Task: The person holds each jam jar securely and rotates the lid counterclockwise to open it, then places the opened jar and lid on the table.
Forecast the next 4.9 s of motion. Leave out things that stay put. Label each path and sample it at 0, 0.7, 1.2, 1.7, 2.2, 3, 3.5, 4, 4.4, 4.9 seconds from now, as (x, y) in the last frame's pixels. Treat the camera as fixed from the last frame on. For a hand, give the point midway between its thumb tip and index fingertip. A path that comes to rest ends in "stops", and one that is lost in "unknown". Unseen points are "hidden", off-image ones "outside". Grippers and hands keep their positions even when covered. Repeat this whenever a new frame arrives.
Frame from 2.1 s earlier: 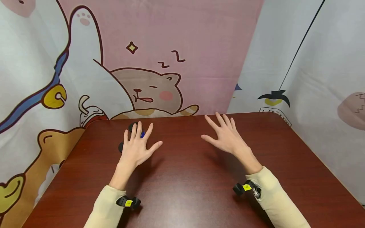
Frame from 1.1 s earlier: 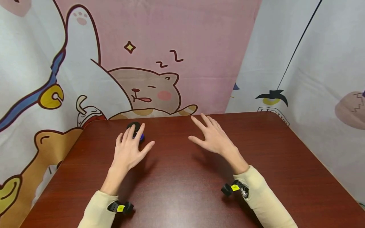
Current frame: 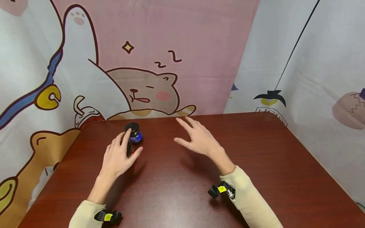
left hand: (140, 139) (133, 140) (132, 141) (130, 143) (128, 146) (130, 150) (131, 154) stops
right hand: (180, 129) (168, 132) (158, 135) (148, 138) (138, 142) (128, 146) (126, 148) (125, 147) (124, 150) (123, 150)

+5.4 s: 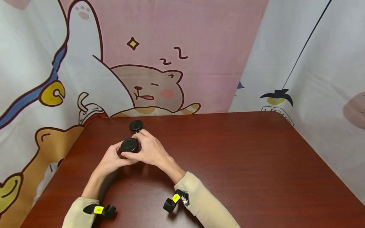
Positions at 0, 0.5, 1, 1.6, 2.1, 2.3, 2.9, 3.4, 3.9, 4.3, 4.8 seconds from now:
glass jam jar with red label: (131, 152) (139, 148) (145, 145) (156, 143) (165, 140) (168, 140) (181, 138) (186, 137) (191, 135) stops
black jar lid with white underside: (129, 145) (138, 141) (145, 137) (156, 134) (165, 130) (169, 130) (182, 129) (187, 128) (192, 126) stops
left hand: (139, 153) (148, 149) (154, 147) (165, 145) (174, 140) (177, 140) (189, 141) (194, 140) (197, 140) (199, 137) (200, 139)
right hand: (131, 149) (140, 145) (147, 140) (158, 137) (167, 133) (170, 133) (184, 131) (189, 130) (194, 129) stops

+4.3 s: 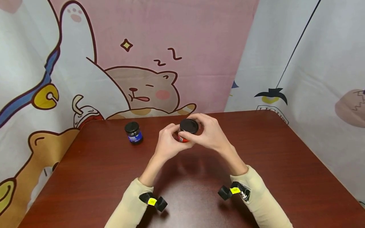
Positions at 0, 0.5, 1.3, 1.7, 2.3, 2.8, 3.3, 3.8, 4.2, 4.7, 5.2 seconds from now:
glass jam jar with red label: (186, 135) (186, 135) (186, 140) (186, 143) (184, 133) (183, 134) (186, 138) (183, 134) (183, 134) (184, 136) (185, 140)
left hand: (194, 137) (195, 139) (196, 144) (195, 147) (192, 134) (193, 136) (196, 140) (193, 137) (193, 137) (194, 139) (194, 144)
right hand: (188, 128) (187, 130) (186, 134) (186, 136) (188, 127) (189, 126) (189, 129) (189, 126) (190, 126) (189, 129) (189, 132)

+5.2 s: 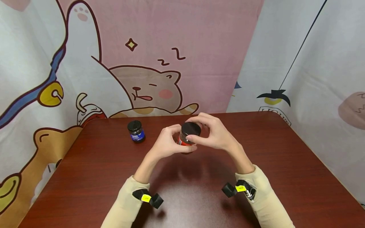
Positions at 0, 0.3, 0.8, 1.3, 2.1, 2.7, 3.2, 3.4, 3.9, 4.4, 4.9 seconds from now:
glass jam jar with red label: (188, 139) (187, 140) (186, 136) (184, 131) (179, 125) (175, 121) (173, 121) (171, 122) (168, 124) (167, 127) (168, 130)
black jar lid with white underside: (191, 129) (191, 129) (194, 123) (196, 116) (198, 112) (196, 114) (191, 118) (190, 121) (188, 129) (186, 134) (186, 134)
left hand: (196, 143) (197, 144) (195, 141) (193, 136) (188, 128) (183, 124) (180, 125) (179, 125) (176, 127) (174, 129) (175, 133)
right hand: (192, 131) (192, 131) (194, 123) (198, 117) (200, 114) (199, 115) (195, 119) (193, 122) (192, 130) (189, 134) (189, 135)

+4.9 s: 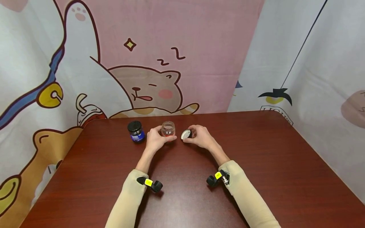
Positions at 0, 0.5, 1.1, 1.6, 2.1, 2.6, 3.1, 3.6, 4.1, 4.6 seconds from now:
left hand: (176, 133) (175, 134) (176, 133) (174, 133) (172, 135) (169, 133) (165, 128) (163, 124) (156, 120) (152, 119)
right hand: (190, 135) (190, 137) (190, 140) (191, 138) (192, 134) (191, 130) (189, 125) (185, 123) (179, 121) (173, 119)

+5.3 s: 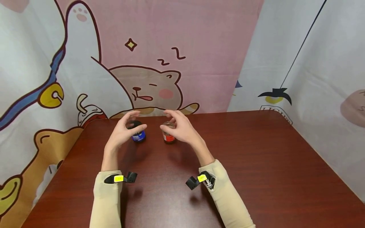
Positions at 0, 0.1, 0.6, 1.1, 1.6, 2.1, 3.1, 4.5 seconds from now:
left hand: (146, 118) (145, 118) (139, 119) (136, 120) (136, 123) (138, 128) (142, 134) (142, 131)
right hand: (166, 120) (164, 120) (156, 121) (146, 120) (139, 119) (136, 121) (138, 127) (136, 125)

